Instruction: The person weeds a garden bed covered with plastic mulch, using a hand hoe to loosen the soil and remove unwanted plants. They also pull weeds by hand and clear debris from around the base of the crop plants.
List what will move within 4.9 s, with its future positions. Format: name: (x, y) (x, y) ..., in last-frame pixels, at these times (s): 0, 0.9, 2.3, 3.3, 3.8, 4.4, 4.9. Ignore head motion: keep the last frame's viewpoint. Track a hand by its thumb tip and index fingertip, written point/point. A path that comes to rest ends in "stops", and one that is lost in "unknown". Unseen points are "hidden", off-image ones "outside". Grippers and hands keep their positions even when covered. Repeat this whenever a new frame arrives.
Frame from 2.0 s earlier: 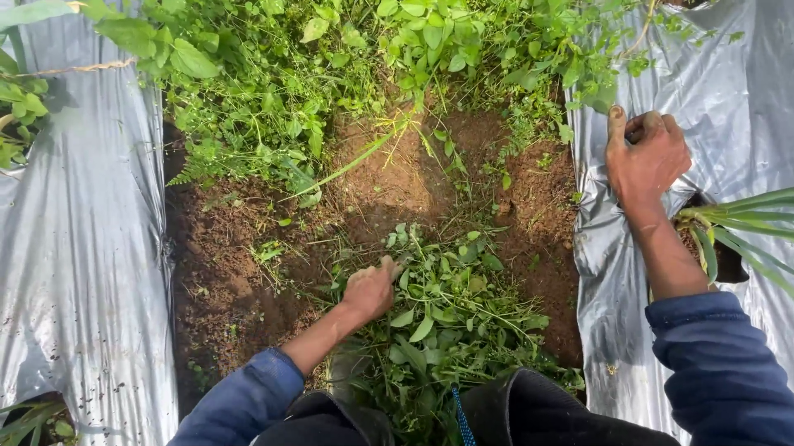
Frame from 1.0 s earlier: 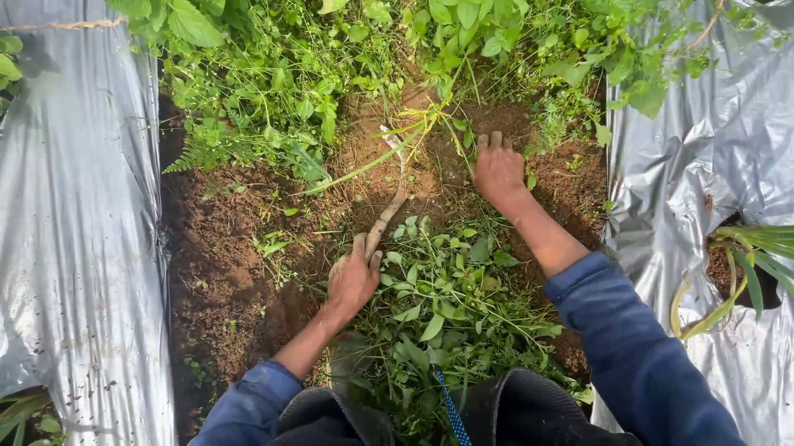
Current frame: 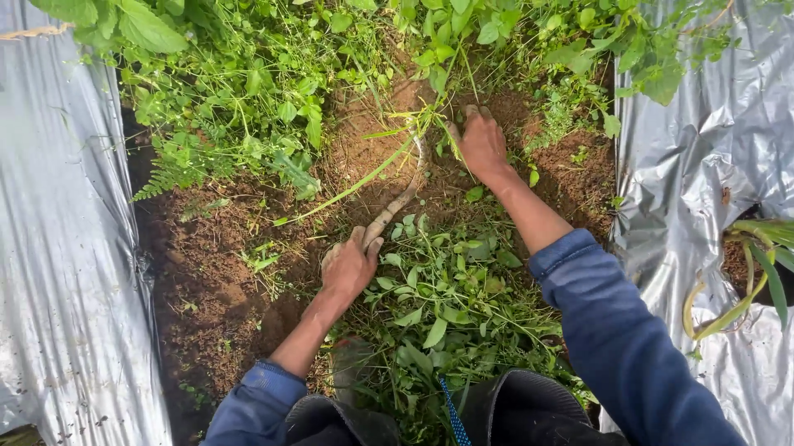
sickle-like hand hoe with wooden handle: (397, 204) (411, 183) (428, 235) (349, 278) (335, 320) (239, 368) hidden
left hand: (382, 241)/(364, 237) (400, 214)/(389, 219) (406, 300)/(387, 274) (357, 322)/(343, 311) (335, 362)/(328, 351) (223, 413)/(227, 400) (299, 278)/(294, 291)
right hand: (450, 132)/(461, 133) (465, 139)/(465, 139) (455, 202)/(460, 180) (179, 207)/(108, 188) (218, 96)/(245, 118) (288, 139)/(309, 156) (214, 107)/(214, 88)

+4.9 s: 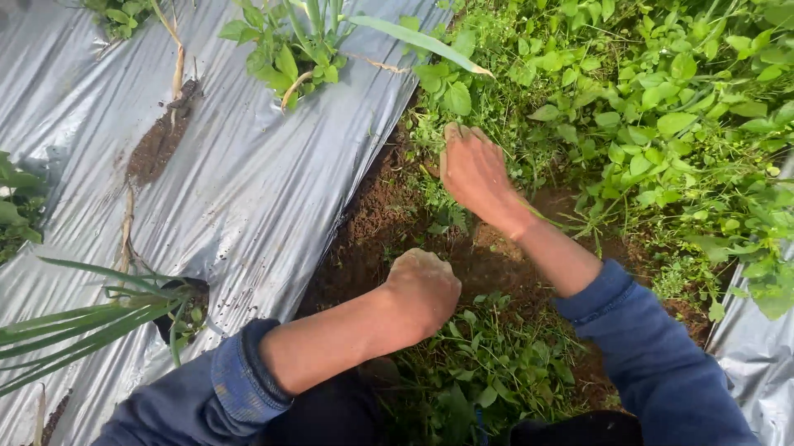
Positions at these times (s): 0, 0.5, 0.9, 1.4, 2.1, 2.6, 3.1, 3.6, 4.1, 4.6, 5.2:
bunch of small-leaved weeds: (462, 139) (462, 139) (426, 170) (454, 106) (418, 101) (434, 104) (432, 92) (437, 93) (459, 33) (441, 85) (432, 158)
left hand: (435, 297)/(422, 303) (484, 290)/(482, 297) (489, 241)/(486, 234) (498, 243)/(487, 235) (493, 279)/(499, 267) (467, 276)/(471, 270) (500, 280)/(499, 267) (492, 285)/(500, 273) (478, 278)/(482, 270) (486, 281)/(497, 269) (488, 277)/(492, 271)
right hand: (453, 161)/(455, 148) (413, 154)/(428, 122) (436, 192)/(439, 163) (471, 106)/(473, 88) (426, 117)/(435, 103) (442, 117)/(449, 126) (426, 87)/(449, 77) (441, 97)/(455, 100) (443, 71)/(454, 62) (452, 97)/(454, 107) (439, 170)/(452, 164)

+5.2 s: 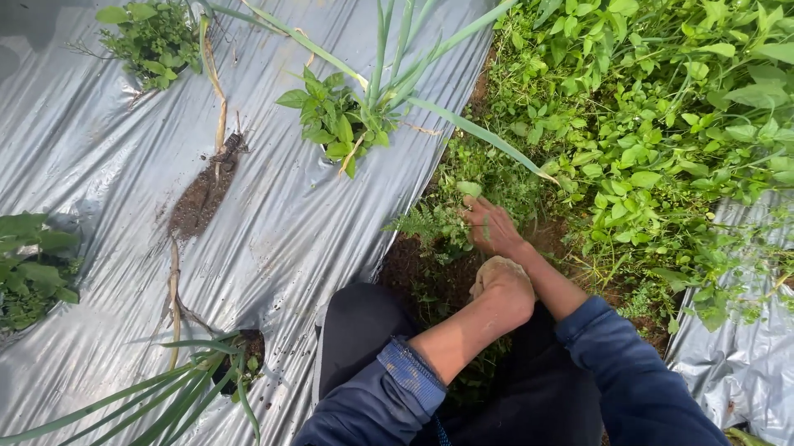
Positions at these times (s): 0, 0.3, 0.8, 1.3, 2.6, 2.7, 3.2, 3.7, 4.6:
bunch of small-leaved weeds: (457, 204) (507, 174) (463, 163) (452, 181) (459, 178) (453, 182) (600, 216) (606, 276) (533, 360)
left hand: (512, 312)/(512, 304) (514, 319)/(511, 306) (503, 312)/(506, 307) (504, 320)/(510, 307) (500, 279)/(498, 276) (498, 275)/(494, 272) (485, 270)/(480, 272) (483, 299)/(477, 299) (429, 390)/(424, 365)
right hand: (467, 219)/(474, 210) (494, 196)/(515, 192) (462, 179)/(472, 182) (467, 195)/(466, 183) (459, 201)/(462, 193) (461, 207)/(461, 196) (570, 234)/(586, 222) (600, 293)/(621, 325) (554, 391)/(558, 368)

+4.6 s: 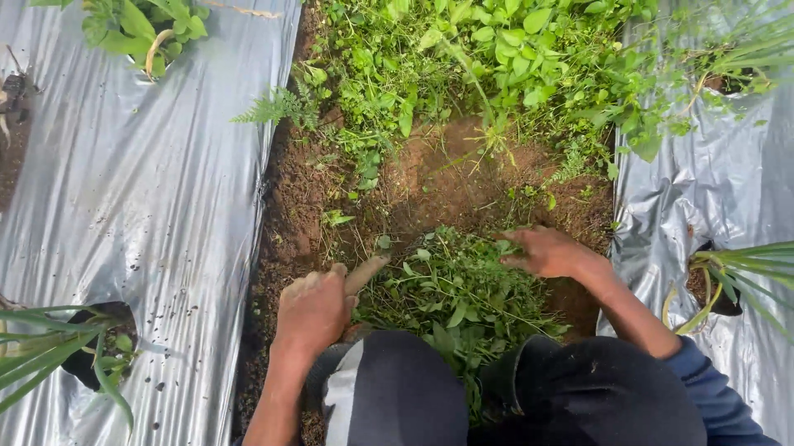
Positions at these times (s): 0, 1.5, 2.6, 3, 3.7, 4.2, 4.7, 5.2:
sickle-like hand hoe with wooden handle: (368, 270) (393, 237) (332, 156) (318, 164) (311, 170) stops
left hand: (351, 301)/(345, 279) (372, 297)/(362, 285) (298, 164)/(267, 166) (260, 142)/(247, 162) stops
right hand: (498, 265)/(501, 244) (422, 192)/(428, 188) (208, 52)/outside (211, 31)/(207, 20) (197, 60)/(208, 22) (210, 3)/(206, 12) (187, 70)/(191, 57) (189, 46)/(191, 50)

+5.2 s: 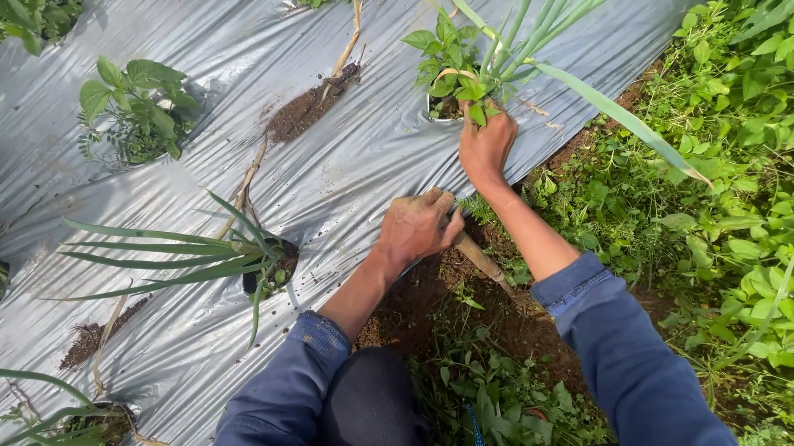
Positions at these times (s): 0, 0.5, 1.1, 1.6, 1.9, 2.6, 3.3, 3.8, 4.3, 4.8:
clump of broad-leaved weeds: (452, 64) (444, 67) (435, 69) (427, 80) (437, 79) (454, 90) (487, 116) (428, 110) (538, 87) (429, 103)
left hand: (462, 213)/(442, 217) (460, 212)/(441, 217) (459, 212)/(456, 203) (460, 211)/(449, 209) (460, 209)/(456, 201) (460, 208)/(454, 203) (461, 209)/(448, 211) (459, 211)/(457, 200) (459, 211)/(450, 208) (463, 210)/(443, 214)
right hand: (468, 110)/(467, 112) (449, 106)/(465, 82) (456, 105)/(450, 114) (446, 104)/(443, 103) (455, 96)/(459, 66) (449, 96)/(467, 80) (485, 104)/(476, 101) (474, 121)/(448, 98) (545, 97)/(523, 81) (455, 124)/(449, 119)

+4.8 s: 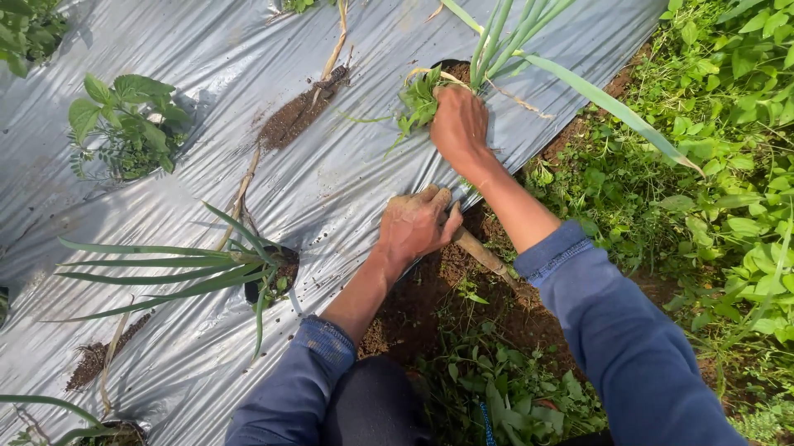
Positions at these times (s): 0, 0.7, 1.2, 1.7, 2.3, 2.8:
clump of broad-leaved weeds: (419, 102) (425, 110) (441, 103) (475, 132) (521, 102) (505, 89)
right hand: (447, 121)/(441, 117) (454, 127)/(444, 99) (469, 99)/(464, 126) (482, 141)/(488, 116) (506, 100)/(498, 99) (490, 112)/(506, 96)

